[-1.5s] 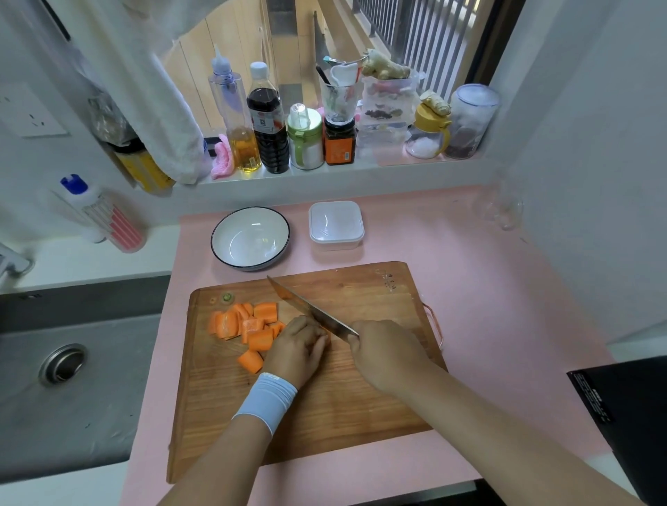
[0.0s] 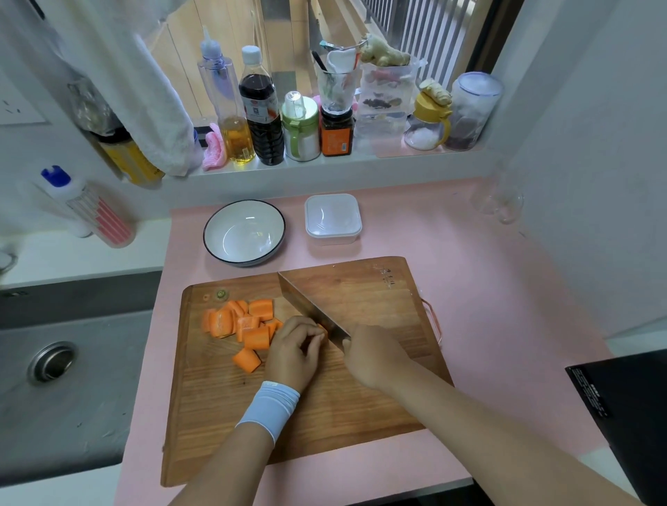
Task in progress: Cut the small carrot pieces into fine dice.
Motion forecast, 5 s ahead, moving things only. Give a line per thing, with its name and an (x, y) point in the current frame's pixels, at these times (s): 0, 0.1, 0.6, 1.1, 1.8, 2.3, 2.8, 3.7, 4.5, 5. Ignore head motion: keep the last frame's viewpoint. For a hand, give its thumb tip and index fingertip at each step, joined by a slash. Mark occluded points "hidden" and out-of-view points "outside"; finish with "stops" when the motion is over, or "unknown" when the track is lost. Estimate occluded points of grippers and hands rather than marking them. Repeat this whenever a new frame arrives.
steel cleaver: (317, 313) (316, 313) (316, 312) (313, 311) (316, 314) (310, 313) (311, 315) (316, 312) (312, 324) (302, 321)
small carrot piece: (321, 332) (321, 332) (322, 333) (324, 337) (322, 338) (323, 341) (322, 340) (314, 342) (316, 350) (316, 350)
left hand: (318, 336)/(321, 334) (318, 336)/(321, 334) (319, 335)/(320, 332) (318, 337)/(321, 334) (316, 337)/(319, 335) (315, 337)/(319, 334) (315, 337)/(319, 335) (321, 348)/(319, 335) (309, 348)/(314, 343) (310, 344)/(313, 346)

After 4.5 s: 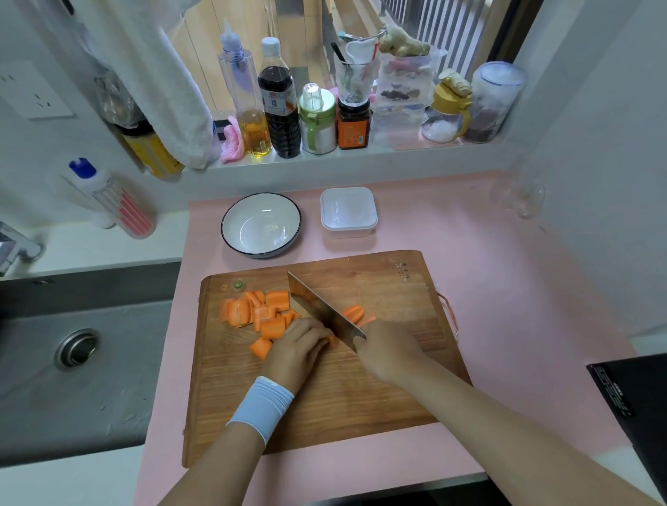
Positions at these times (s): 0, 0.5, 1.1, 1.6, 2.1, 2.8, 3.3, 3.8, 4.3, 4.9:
steel cleaver: (328, 314) (319, 311) (319, 316) (318, 317) (317, 315) (316, 316) (319, 316) (319, 319) (322, 320) (331, 296)
small carrot piece: (332, 340) (330, 341) (330, 343) (327, 344) (327, 344) (326, 345) (325, 345) (324, 346) (322, 346) (349, 334)
left hand: (325, 338)/(330, 333) (326, 334)/(329, 336) (324, 339)/(327, 338) (326, 335)/(328, 336) (325, 334)/(327, 336) (325, 338)/(326, 336) (328, 336)/(327, 335) (327, 339)/(327, 339) (328, 336)/(327, 337) (313, 327)/(311, 309)
right hand: (358, 336)/(363, 353) (351, 332)/(358, 342) (354, 338)/(360, 350) (356, 343)/(357, 353) (357, 346)/(359, 358) (353, 343)/(357, 358) (350, 345)/(354, 358) (350, 349)/(354, 364) (353, 356)/(354, 369) (358, 320)/(360, 346)

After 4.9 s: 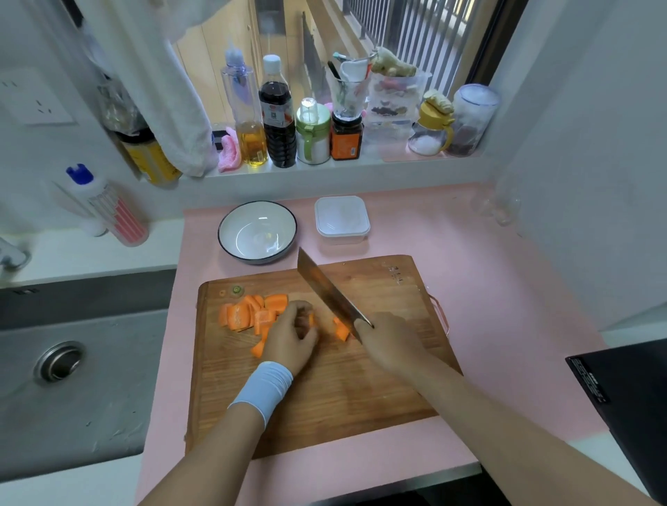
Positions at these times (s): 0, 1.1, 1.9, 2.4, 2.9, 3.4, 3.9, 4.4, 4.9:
steel cleaver: (333, 296) (366, 281) (361, 293) (366, 296) (350, 311) (356, 307) (358, 311) (351, 325) (356, 324)
small carrot piece: (341, 330) (341, 330) (341, 330) (341, 330) (341, 330) (347, 344) (368, 331) (371, 324) (374, 326)
narrow carrot slice: hidden (315, 293) (298, 292) (294, 296) stops
left hand: (314, 328)/(312, 311) (326, 310)/(324, 307) (300, 322)/(310, 314) (362, 350)/(371, 346) (290, 340)/(292, 323) (341, 348)/(348, 338) (357, 342)/(358, 343) stops
right hand: (360, 318)/(362, 343) (390, 304)/(385, 308) (384, 308)/(378, 309) (387, 315)/(381, 324) (371, 331)/(370, 356) (377, 326)/(377, 350) (383, 332)/(389, 354) (379, 347)/(370, 340) (382, 342)/(382, 356)

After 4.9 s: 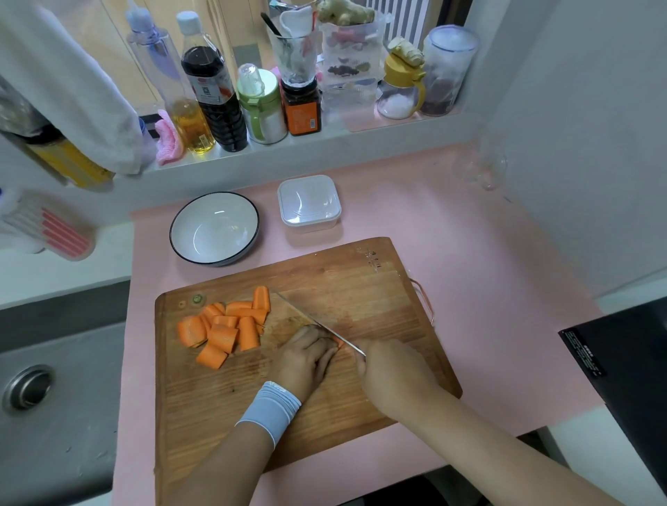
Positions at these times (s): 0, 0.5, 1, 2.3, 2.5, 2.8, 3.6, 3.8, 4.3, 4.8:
steel cleaver: (326, 330) (317, 320) (322, 316) (324, 328) stops

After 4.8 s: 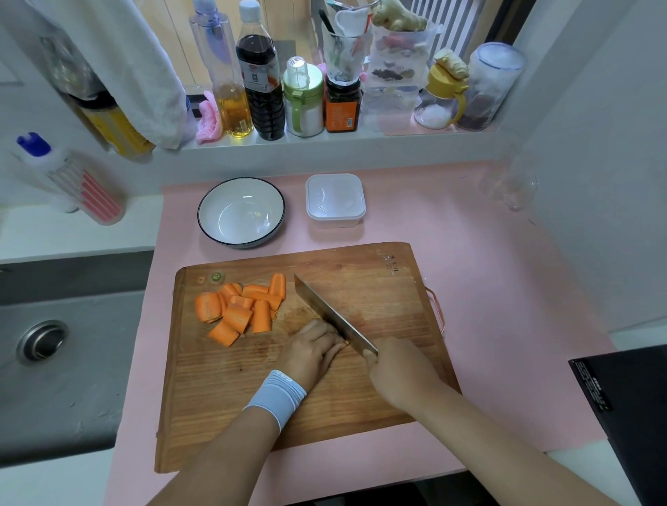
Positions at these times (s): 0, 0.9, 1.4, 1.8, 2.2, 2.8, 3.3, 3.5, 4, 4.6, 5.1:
steel cleaver: (338, 319) (336, 324) (336, 325) (338, 326) (339, 311) (333, 329) (382, 289) (377, 298) (361, 315) (350, 314) (356, 313)
small carrot piece: (346, 341) (344, 346) (343, 345) (343, 346) (341, 341) (342, 354) (352, 346) (347, 344) (329, 341) (329, 343) (333, 337)
left hand: (343, 340)/(342, 340) (341, 343)/(339, 345) (341, 343)/(340, 344) (341, 344)/(341, 344) (336, 346)/(340, 343) (324, 296)/(330, 297) (344, 354)/(364, 326) (347, 346)/(351, 330) (322, 348)/(324, 321) (321, 355)/(326, 322) (336, 339)/(333, 315)
right hand: (368, 351)/(368, 366) (366, 354)/(366, 371) (366, 358)/(368, 370) (367, 359)/(370, 372) (364, 339)/(367, 356) (376, 339)/(375, 331) (404, 323)/(404, 318) (399, 329)/(395, 325) (379, 351)/(376, 353) (365, 346)/(364, 344) (372, 345)/(369, 341)

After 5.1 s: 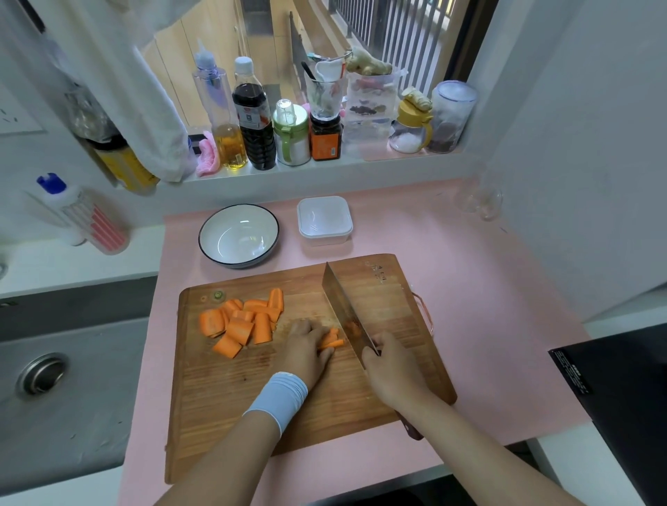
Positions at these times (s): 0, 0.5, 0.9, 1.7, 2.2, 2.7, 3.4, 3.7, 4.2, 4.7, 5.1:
steel cleaver: (349, 315) (346, 318) (345, 320) (332, 331) (337, 334) (333, 323) (336, 331) (336, 333) (333, 324) (329, 323) (335, 333)
left hand: (333, 344)/(329, 322) (329, 356)/(329, 342) (337, 351)/(331, 326) (337, 348)/(338, 351) (335, 348)/(335, 351) (336, 347)/(335, 350) (334, 348)/(335, 349) (334, 350)/(335, 350) (337, 349)/(336, 344) (331, 352)/(332, 350) (331, 352)/(332, 350)
right hand: (366, 343)/(363, 340) (365, 346)/(362, 344) (366, 345)/(363, 340) (358, 356)/(351, 338) (362, 362)/(357, 353) (359, 351)/(357, 353) (362, 359)/(359, 363) (364, 363)/(365, 370) (356, 350)/(353, 352) (356, 352)/(355, 359) (361, 360)/(364, 373)

